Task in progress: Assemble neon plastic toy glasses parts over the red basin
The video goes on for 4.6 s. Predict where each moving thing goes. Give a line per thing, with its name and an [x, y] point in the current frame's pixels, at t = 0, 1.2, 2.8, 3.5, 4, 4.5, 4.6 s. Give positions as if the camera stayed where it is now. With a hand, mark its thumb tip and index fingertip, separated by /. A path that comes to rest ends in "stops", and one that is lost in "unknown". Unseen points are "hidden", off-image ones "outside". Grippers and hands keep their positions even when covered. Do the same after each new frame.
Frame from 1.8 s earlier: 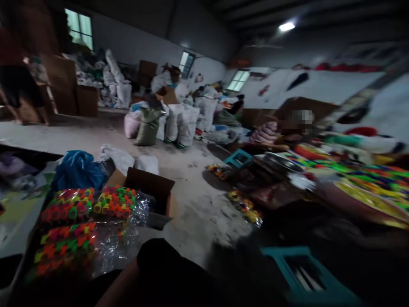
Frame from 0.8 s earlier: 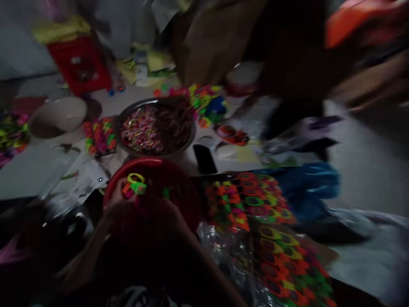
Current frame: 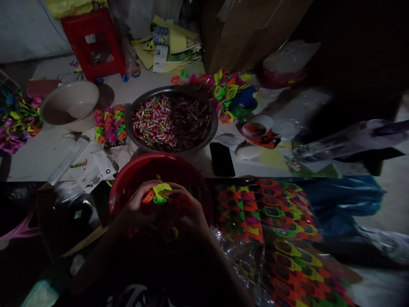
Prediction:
yellow plastic toy watch: [162, 189] [154, 189] [184, 152] hidden hidden hidden hidden
green plastic toy watch: [160, 200] [138, 176] [142, 187] [138, 181] [140, 185] stops
orange plastic toy watch: [148, 197] hidden hidden [127, 191] [133, 198] [135, 195] [137, 195]
left hand: [160, 208]/[159, 186] [154, 198]/[157, 184] [141, 198]/[148, 188] [140, 185]/[137, 177] [142, 190]/[144, 183] [141, 191]/[146, 177] [140, 191]/[148, 178]
right hand: [167, 209]/[166, 198] [176, 191]/[170, 194] [208, 150]/[206, 150] [164, 182]/[158, 175] [157, 188]/[149, 185] [155, 189]/[147, 185] [155, 190]/[148, 188]

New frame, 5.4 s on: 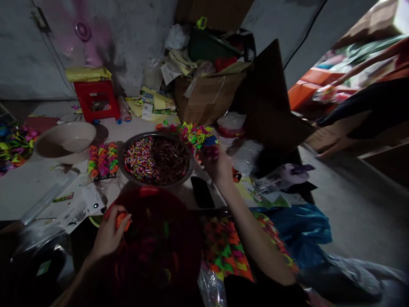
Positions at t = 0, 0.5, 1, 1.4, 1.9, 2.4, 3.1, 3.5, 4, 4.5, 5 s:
orange plastic toy watch: [122, 221] [134, 216] [133, 217] [139, 221] [136, 220] [140, 227] [140, 220] [140, 226] [188, 127] hidden hidden
left hand: [126, 213]/[126, 213] [142, 218]/[142, 212] [141, 217]/[136, 213] [144, 230]/[145, 216] [142, 226]/[140, 223] [147, 232]/[139, 229] [146, 226]/[143, 221] [144, 227]/[140, 227] [136, 216]/[141, 212] [142, 214]/[146, 206] [148, 220]/[152, 210]
right hand: [200, 152]/[203, 149] [154, 219]/[148, 210] [155, 226]/[145, 216] [154, 223]/[147, 214] [156, 232]/[145, 222] [156, 232]/[148, 229] [153, 227]/[153, 226] [152, 225]/[152, 226] [195, 157]/[195, 159] [175, 197]/[175, 194] [158, 215]/[154, 204]

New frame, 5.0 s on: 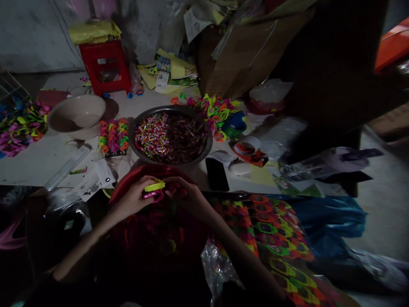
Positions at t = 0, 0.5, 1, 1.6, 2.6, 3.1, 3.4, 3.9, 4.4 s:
yellow plastic toy watch: [155, 186] [166, 179] [160, 199] [162, 206] [155, 183] [150, 191] [145, 187] [141, 187] [142, 189]
pink plastic toy watch: [153, 195] [144, 187] [145, 192] [151, 200] [144, 195] [145, 200] [142, 199] [139, 199] [141, 201]
left hand: [157, 196]/[161, 187] [147, 183]/[151, 177] [153, 190]/[141, 183] [151, 203]/[159, 182] [146, 196]/[147, 186] [150, 196]/[147, 175] [150, 189]/[147, 178] [146, 185]/[147, 175] [146, 184]/[148, 176]
right hand: [167, 192]/[163, 182] [176, 184]/[173, 178] [168, 195]/[163, 190] [163, 189]/[162, 186] [168, 196]/[163, 185] [161, 208]/[154, 200] [155, 204]/[154, 192] [157, 197]/[158, 191] [162, 201]/[160, 194]

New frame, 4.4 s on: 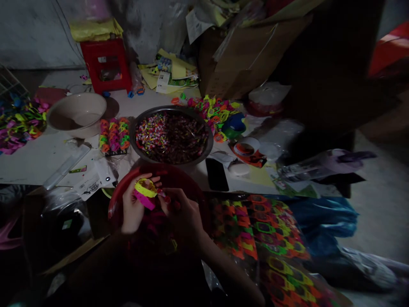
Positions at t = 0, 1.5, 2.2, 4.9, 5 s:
pink plastic toy watch: [144, 200] hidden [143, 184] hidden hidden
right hand: [165, 200]/[163, 193] [201, 129]/[203, 131] [161, 192]/[157, 184] [165, 182]/[163, 177] [169, 183]/[165, 177]

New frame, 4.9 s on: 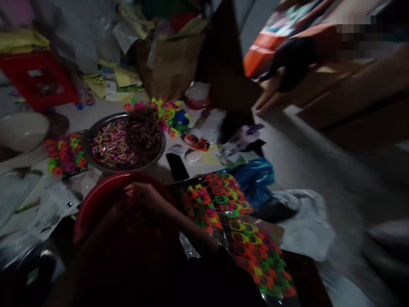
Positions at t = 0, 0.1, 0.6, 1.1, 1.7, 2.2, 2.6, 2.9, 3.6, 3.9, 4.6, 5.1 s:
orange plastic toy watch: [130, 196] [126, 203] [122, 207] [122, 209] [122, 210] [118, 210] [102, 205] [99, 207] [100, 208] [98, 208] [95, 209] [94, 209]
pink plastic toy watch: hidden hidden [109, 218] [109, 219] [109, 220] [105, 221] [91, 224] [86, 230] [88, 230] [87, 231] [84, 234] [84, 235]
right hand: [122, 199]/[119, 195] [126, 198]/[122, 194] [124, 203]/[121, 197] [126, 206]/[122, 200] [126, 207]/[123, 201] [124, 204]/[123, 198] [122, 217]/[120, 215] [117, 222]/[113, 220] [115, 223]/[112, 222] [115, 223]/[110, 221] [116, 222]/[112, 221] [116, 226]/[110, 225]

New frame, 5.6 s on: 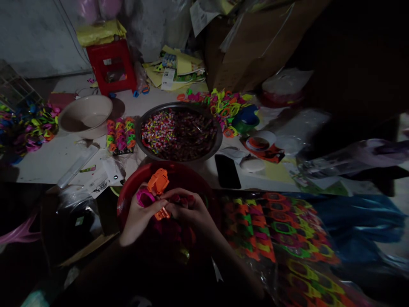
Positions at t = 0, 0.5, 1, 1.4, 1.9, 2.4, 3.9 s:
orange plastic toy watch: [158, 182] [164, 184] [165, 184] [166, 189] [160, 184] [159, 184] [140, 170]
pink plastic toy watch: [146, 197] [149, 196] [150, 195] [151, 200] [146, 197] [145, 197] [133, 189]
left hand: [166, 199]/[157, 192] [169, 199]/[161, 194] [167, 200]/[162, 192] [169, 208]/[160, 198] [164, 202]/[154, 197] [163, 200]/[153, 196] [151, 186]/[142, 183]
right hand: [165, 206]/[160, 200] [167, 206]/[166, 204] [167, 206]/[168, 206] [168, 210]/[168, 208] [169, 208]/[169, 207] [173, 208]/[165, 205] [169, 200]/[163, 194]

